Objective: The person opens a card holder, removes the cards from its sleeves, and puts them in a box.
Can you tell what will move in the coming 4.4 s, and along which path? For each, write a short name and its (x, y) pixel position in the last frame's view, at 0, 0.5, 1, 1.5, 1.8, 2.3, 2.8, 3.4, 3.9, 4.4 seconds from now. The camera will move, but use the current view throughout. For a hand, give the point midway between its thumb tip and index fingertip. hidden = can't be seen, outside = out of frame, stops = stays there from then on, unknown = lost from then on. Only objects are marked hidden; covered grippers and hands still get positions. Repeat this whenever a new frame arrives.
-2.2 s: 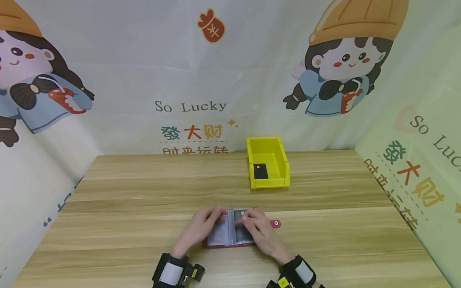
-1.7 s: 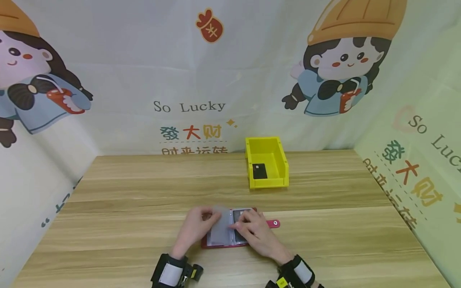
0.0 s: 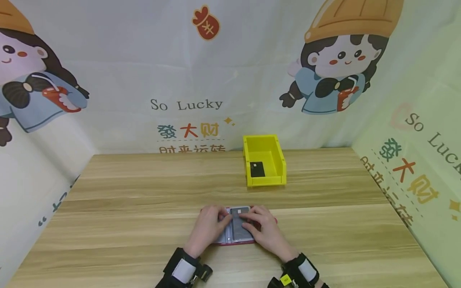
black chip card: (241, 224) (240, 224) (241, 224) (240, 224) (241, 224) (241, 224) (241, 224) (241, 224) (236, 224) (231, 224)

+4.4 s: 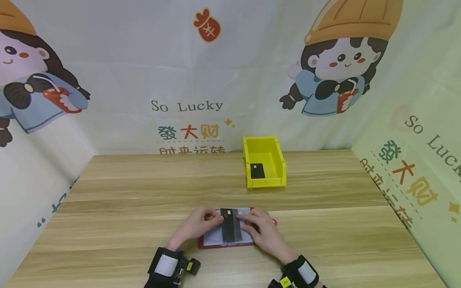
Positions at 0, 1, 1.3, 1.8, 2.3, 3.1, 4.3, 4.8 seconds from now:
black chip card: (231, 226) (223, 222) (223, 222) (232, 222) (238, 223) (247, 214) (263, 170) (261, 160)
left hand: (216, 215) (209, 212) (210, 212) (218, 215) (221, 215) (230, 215) stops
right hand: (234, 216) (234, 217) (234, 217) (235, 217) (238, 217) (246, 210) (260, 171) (257, 161)

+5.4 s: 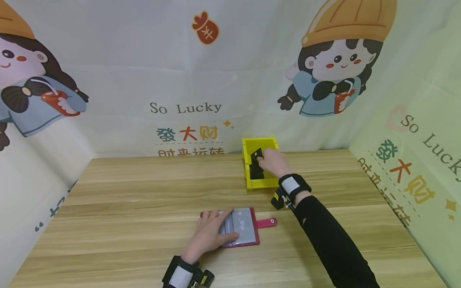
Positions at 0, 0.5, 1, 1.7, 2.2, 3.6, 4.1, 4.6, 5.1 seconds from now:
black chip card: (258, 162) (256, 164) (257, 167) (256, 170) stops
right hand: (254, 160) (250, 163) (250, 166) (251, 172) (250, 174) (251, 177) (236, 196) (236, 205) (235, 210)

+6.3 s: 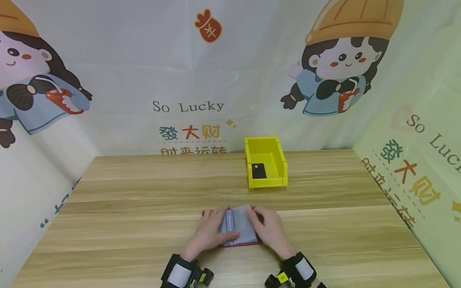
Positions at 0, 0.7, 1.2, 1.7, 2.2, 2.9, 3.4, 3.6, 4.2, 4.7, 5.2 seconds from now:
left hand: (229, 214) (224, 217) (224, 211) (221, 212) (215, 216) (215, 214) (221, 217) (225, 216) stops
right hand: (242, 210) (244, 215) (235, 215) (230, 218) (227, 221) (229, 220) (235, 214) stops

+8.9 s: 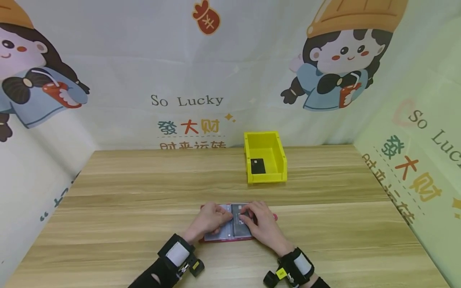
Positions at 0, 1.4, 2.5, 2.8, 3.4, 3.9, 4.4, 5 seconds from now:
dark gray VIP card: (241, 220) (223, 219) (241, 211) (243, 210) (248, 201) (257, 186) (262, 172) (263, 159)
left hand: (224, 214) (209, 212) (220, 203) (227, 208) (231, 209) stops
right hand: (234, 210) (235, 209) (239, 206) (241, 204) (245, 196) (255, 183) (260, 171) (259, 159)

